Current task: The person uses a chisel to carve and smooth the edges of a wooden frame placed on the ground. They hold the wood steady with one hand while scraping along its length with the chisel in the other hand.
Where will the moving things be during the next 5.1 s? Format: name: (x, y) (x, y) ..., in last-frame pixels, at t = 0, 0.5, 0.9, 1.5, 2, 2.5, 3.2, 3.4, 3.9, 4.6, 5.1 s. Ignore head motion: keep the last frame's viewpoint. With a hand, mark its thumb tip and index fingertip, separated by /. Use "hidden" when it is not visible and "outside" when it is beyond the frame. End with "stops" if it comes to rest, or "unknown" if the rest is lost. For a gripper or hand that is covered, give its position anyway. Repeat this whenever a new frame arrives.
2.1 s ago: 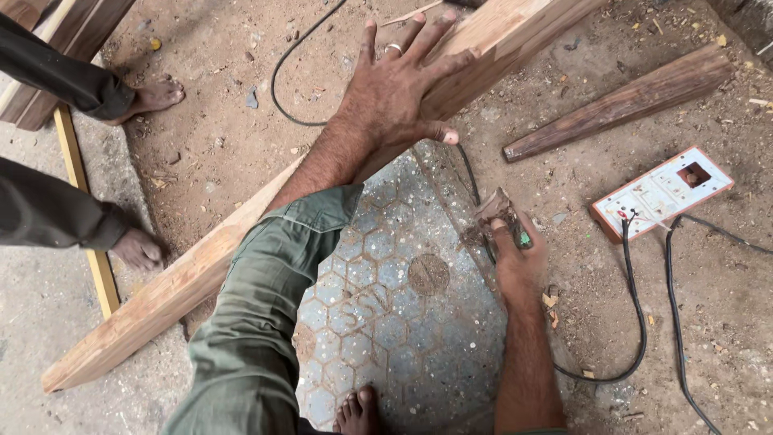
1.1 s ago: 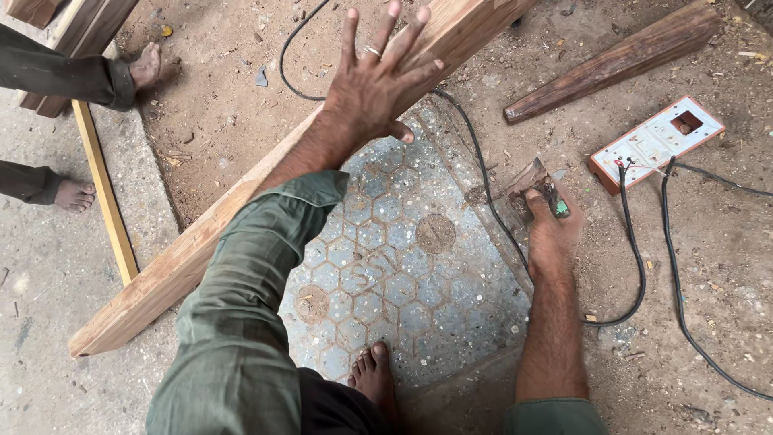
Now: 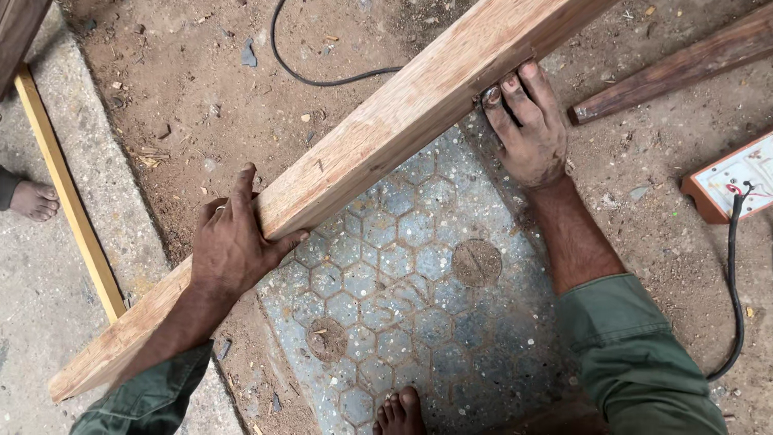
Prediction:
flat metal scraper blade (chisel): (502, 82) (466, 128) (471, 142) outside (535, 52) (400, 165) (443, 142) (401, 178) (495, 71) (525, 56) (418, 152)
left hand: (307, 238)/(245, 168) (308, 237)/(254, 185) (308, 230)/(252, 176) (305, 230)/(253, 176) (308, 225)/(255, 172) (307, 231)/(251, 175) (309, 228)/(247, 171) (311, 233)/(251, 176) stops
right hand: (493, 109)/(484, 93) (452, 142)/(456, 117) (488, 124)/(475, 110) (651, 3)/outside (530, 60)/(535, 38) (399, 174)/(397, 152) (436, 145)/(435, 125) (413, 178)/(406, 159) (497, 104)/(492, 61) (517, 67)/(527, 41) (421, 155)/(419, 132)

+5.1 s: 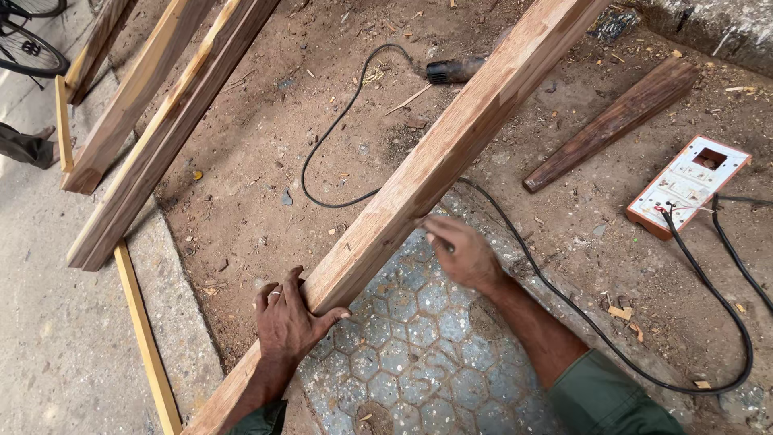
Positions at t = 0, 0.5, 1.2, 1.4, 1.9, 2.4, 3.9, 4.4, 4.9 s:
flat metal scraper blade (chisel): (432, 233) (494, 165) (453, 218) (441, 237) (413, 274) (404, 302) (356, 311) (384, 283) (325, 337)
left hand: (349, 313)/(299, 269) (351, 309)/(301, 271) (350, 316)/(302, 279) (351, 318)/(303, 281) (340, 305)/(294, 267) (302, 300)/(281, 272) (245, 403)/(215, 370) stops
right hand: (435, 234)/(430, 218) (492, 168)/(490, 154) (450, 224)/(450, 209) (434, 243)/(437, 223) (400, 289)/(409, 260) (398, 315)/(400, 285) (369, 327)/(353, 311) (379, 288)/(381, 263) (325, 347)/(324, 323)

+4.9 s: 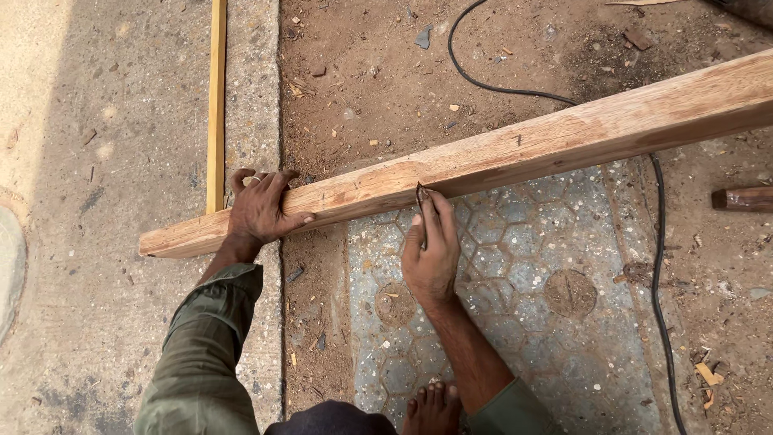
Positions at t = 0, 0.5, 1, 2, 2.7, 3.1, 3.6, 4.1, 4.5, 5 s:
flat metal scraper blade (chisel): (422, 208) (523, 195) (390, 232) (494, 212) (505, 184) (557, 202) (514, 194) (515, 197) (461, 199) (499, 283)
right hand: (417, 217)/(425, 194) (523, 198)/(532, 176) (390, 239)/(392, 215) (489, 230)/(491, 199) (503, 202)/(499, 177) (552, 202)/(565, 179) (507, 195)/(515, 175) (512, 205)/(515, 186) (454, 204)/(465, 182) (513, 278)/(499, 261)

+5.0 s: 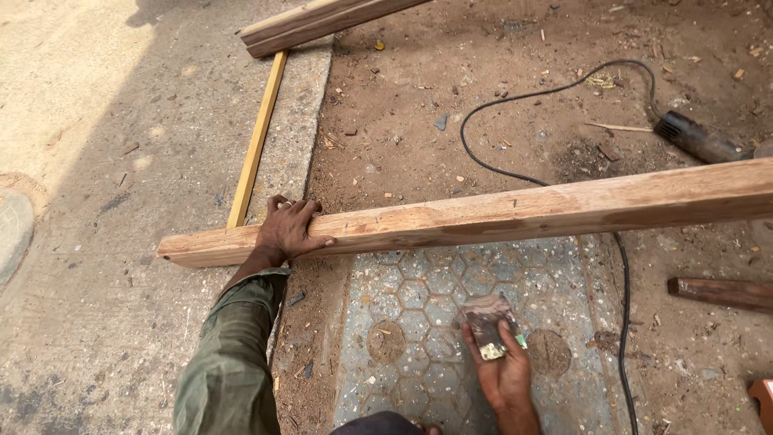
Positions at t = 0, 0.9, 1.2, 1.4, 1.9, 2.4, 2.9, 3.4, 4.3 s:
flat metal scraper blade (chisel): (492, 326) (617, 267) (602, 103) (599, 109) (588, 128) (729, 108) (611, 416) (638, 398) (477, 284)
right hand: (505, 321)/(492, 307) (628, 272)/(620, 246) (589, 118)/(594, 93) (586, 121)/(593, 96) (579, 135)/(584, 111) (700, 122)/(738, 86) (612, 420)/(639, 415) (635, 412)/(653, 383) (462, 287)/(491, 279)

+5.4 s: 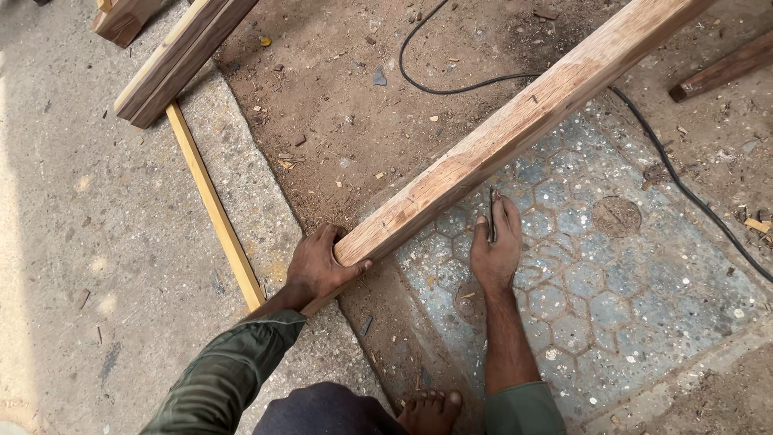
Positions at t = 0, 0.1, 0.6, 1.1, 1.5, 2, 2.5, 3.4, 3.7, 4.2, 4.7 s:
flat metal scraper blade (chisel): (492, 213) (481, 206) (439, 237) (452, 227) (490, 200) (439, 242) (436, 241) (488, 213) (443, 236) (460, 219) (427, 219)
right hand: (480, 221)/(491, 199) (477, 212)/(485, 189) (437, 241)/(438, 220) (449, 233)/(453, 210) (484, 205)/(489, 189) (438, 248)/(441, 230) (436, 246)/(439, 228) (479, 219)/(488, 196) (439, 241)/(444, 221) (448, 238)/(464, 218) (406, 233)/(431, 212)

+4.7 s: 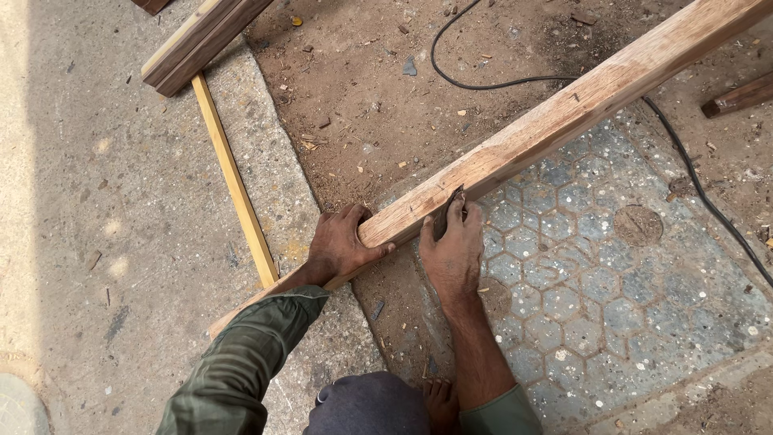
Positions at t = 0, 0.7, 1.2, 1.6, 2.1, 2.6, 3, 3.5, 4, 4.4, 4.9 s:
flat metal scraper blade (chisel): (452, 209) (472, 209) (439, 244) (415, 253) (420, 266) (386, 272) (435, 252) (345, 308) (363, 277) (383, 288) (346, 299)
left hand: (395, 250)/(366, 220) (394, 248)/(368, 220) (385, 260)/(348, 206) (305, 318)/(272, 280) (300, 314)/(258, 274) stops
right hand: (429, 221)/(456, 202) (464, 212)/(472, 196) (431, 249)/(435, 231) (401, 256)/(411, 237) (411, 271)/(416, 248) (384, 274)/(391, 255) (426, 257)/(434, 238) (344, 311)/(347, 292) (349, 281)/(369, 262) (375, 295)/(380, 276) (348, 306)/(350, 286)

